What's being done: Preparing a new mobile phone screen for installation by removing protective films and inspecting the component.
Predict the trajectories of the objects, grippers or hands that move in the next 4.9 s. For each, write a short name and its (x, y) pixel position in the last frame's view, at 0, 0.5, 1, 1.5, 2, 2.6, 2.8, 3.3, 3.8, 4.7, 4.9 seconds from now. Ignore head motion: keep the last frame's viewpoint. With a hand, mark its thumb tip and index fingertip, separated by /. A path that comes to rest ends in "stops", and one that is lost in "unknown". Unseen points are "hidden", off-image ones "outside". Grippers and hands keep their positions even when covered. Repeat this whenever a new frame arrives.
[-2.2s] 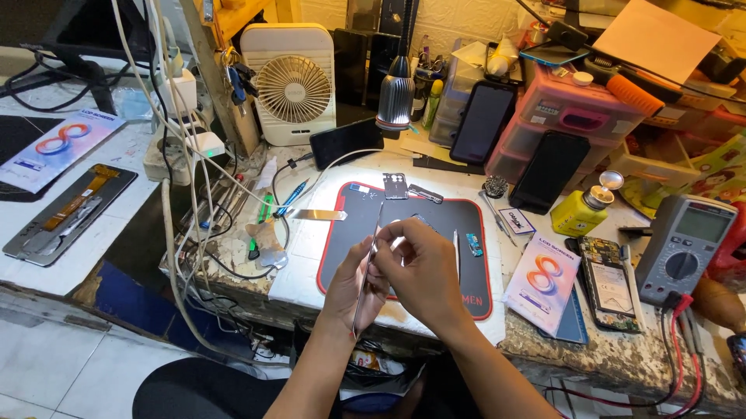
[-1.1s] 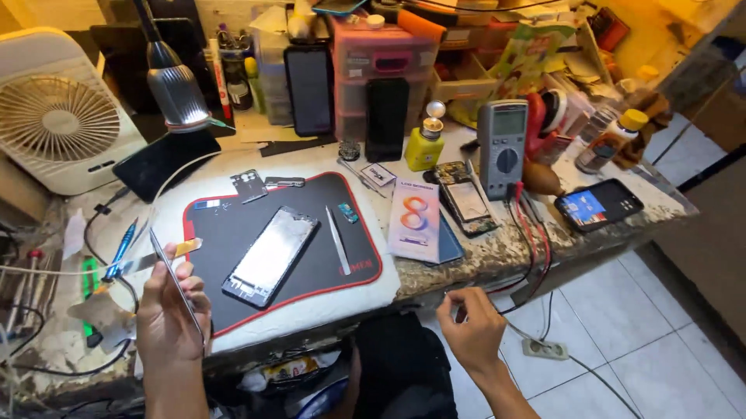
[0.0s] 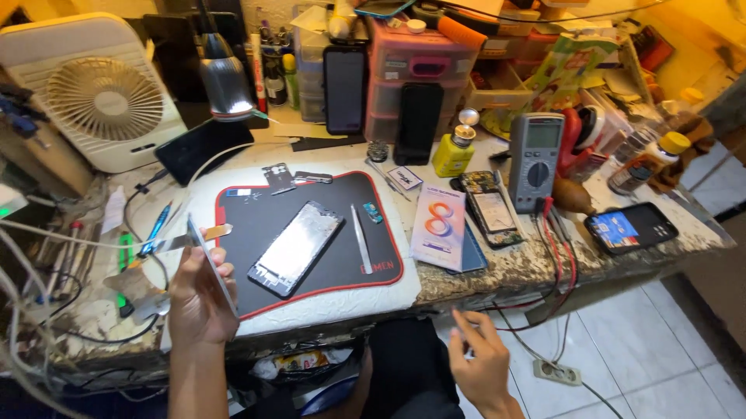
new phone screen with orange flex cable: (213, 268) (238, 233) (253, 216) (278, 214) (282, 216) (286, 212) (287, 210) (282, 212) (277, 213) (277, 210) (271, 213)
left hand: (200, 249)/(202, 236) (188, 195)/(181, 201) (142, 222)/(210, 205) (277, 248)/(249, 217) (278, 256)/(255, 218) (286, 255)/(259, 211) (286, 255)/(260, 210) (272, 236)/(253, 210) (271, 234)/(250, 215) (270, 230)/(244, 207) (268, 233)/(242, 205)
right hand: (456, 331)/(453, 311) (263, 225)/(246, 223) (272, 183)/(271, 163) (284, 172)/(285, 157) (290, 172)/(286, 161) (292, 172)/(289, 160) (294, 171)/(291, 159) (302, 189)/(280, 168) (290, 207)/(274, 173) (282, 213)/(289, 156) (293, 187)/(287, 167)

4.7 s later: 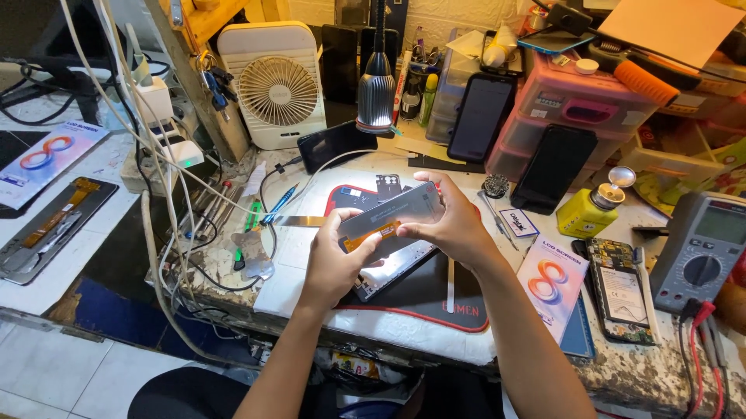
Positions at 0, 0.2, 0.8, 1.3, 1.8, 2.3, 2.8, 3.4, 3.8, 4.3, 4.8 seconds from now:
new phone screen with orange flex cable: (392, 222) (385, 223) (376, 218) (365, 226) (408, 232) (383, 246) (394, 260) (487, 211) (533, 185) (521, 181) (528, 182)
black phone frame with silver inner plate: (395, 263) (395, 263) (395, 263) (395, 263) (395, 263) (395, 263) (395, 263) (395, 263) (391, 260) (391, 245) (415, 216)
left hand: (380, 239)/(364, 210) (377, 242)/(362, 207) (343, 211)/(335, 196) (352, 223)/(324, 205) (378, 245)/(378, 241) (358, 228)/(357, 212) (373, 245)/(388, 213) (377, 312)/(332, 241) (374, 308)/(333, 237) (373, 276)/(305, 210) (428, 227)/(395, 171)
right hand: (396, 227)/(417, 174) (414, 206)/(413, 184) (401, 235)/(400, 213) (398, 242)/(397, 221) (421, 205)/(429, 178) (443, 214)/(396, 225) (408, 266)/(366, 252) (518, 231)/(473, 184) (578, 200)/(511, 160) (571, 187)/(504, 153) (582, 187)/(524, 156)

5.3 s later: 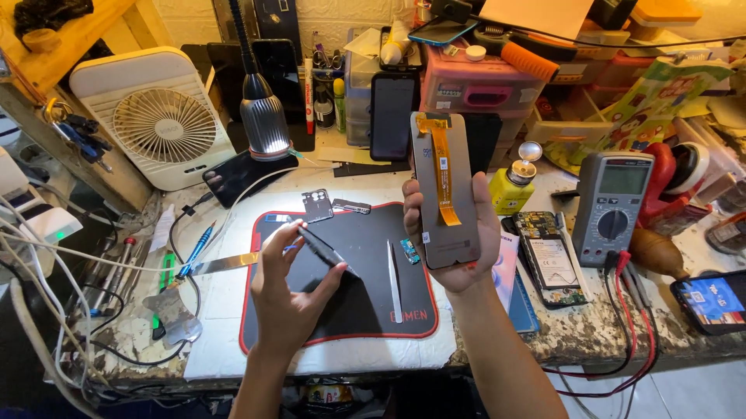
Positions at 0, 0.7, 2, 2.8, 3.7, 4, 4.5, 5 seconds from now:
new phone screen with orange flex cable: (444, 190) (450, 185) (498, 198) (444, 205) (438, 205) (434, 207) (417, 217) (413, 218)
black phone frame with silver inner plate: (329, 251) (299, 292) stops
silver metal tweezers: (394, 282) (394, 282) (424, 312) (384, 306) (363, 332) (373, 320) (356, 320) (348, 348)
left hand: (341, 268)/(297, 229) (293, 325)/(259, 289) (423, 312)/(431, 316) (390, 292)/(405, 287) (389, 315)/(368, 344) (392, 322)/(386, 306) (363, 319)/(365, 328) (387, 339)/(385, 350)
right hand: (482, 177)/(414, 169) (487, 176)/(428, 158) (507, 189)/(492, 168) (479, 199)/(433, 192) (469, 198)/(419, 184) (464, 198)/(410, 186) (449, 204)/(392, 195) (443, 204)/(386, 196)

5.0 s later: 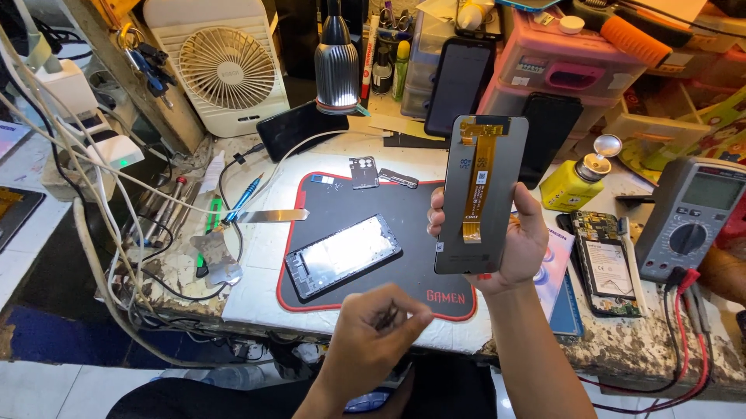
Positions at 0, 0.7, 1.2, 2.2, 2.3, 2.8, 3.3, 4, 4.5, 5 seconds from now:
silver metal tweezers: (388, 317) (418, 362) (422, 265) (422, 264) (423, 263) (423, 259) stops
left hand: (432, 315)/(427, 326) (434, 364)/(455, 372) (426, 267)/(433, 261) (432, 266)/(437, 257) (432, 266)/(437, 257) (431, 263)/(436, 252) (428, 259)/(434, 249) (424, 255)/(433, 244) stops
right hand: (517, 184)/(455, 167) (525, 181)/(469, 163) (530, 183)/(470, 163) (526, 184)/(471, 163) (526, 185)/(471, 162) (526, 184)/(470, 162) (522, 184)/(468, 161) stops

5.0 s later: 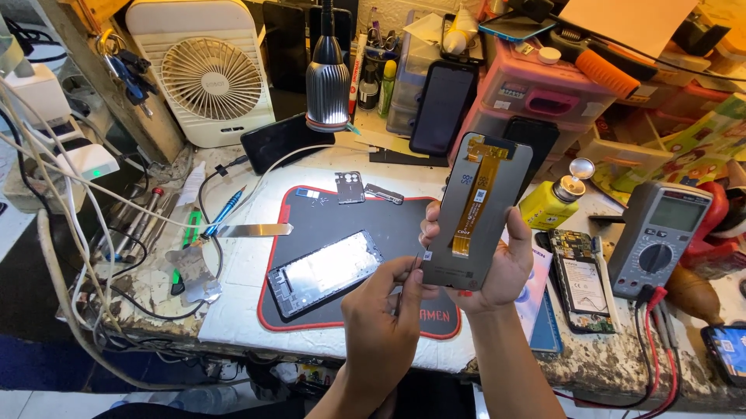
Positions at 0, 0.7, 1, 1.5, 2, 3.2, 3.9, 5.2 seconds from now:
silver metal tweezers: (409, 277) (408, 273) (408, 273) (408, 271) (407, 278) (399, 291) (403, 272) (411, 269)
left hand: (417, 275)/(422, 262) (417, 271)/(421, 260) (416, 270)/(419, 257) (418, 269)/(421, 256) (419, 273)/(422, 260) (415, 267)/(418, 257) (418, 254)/(416, 257) (423, 252)/(417, 248)
right hand: (513, 209)/(454, 185) (511, 208)/(454, 183) (511, 209)/(454, 181) (511, 209)/(457, 181) (514, 210)/(454, 180) (520, 215)/(452, 186) (511, 235)/(450, 191) (510, 243)/(453, 195)

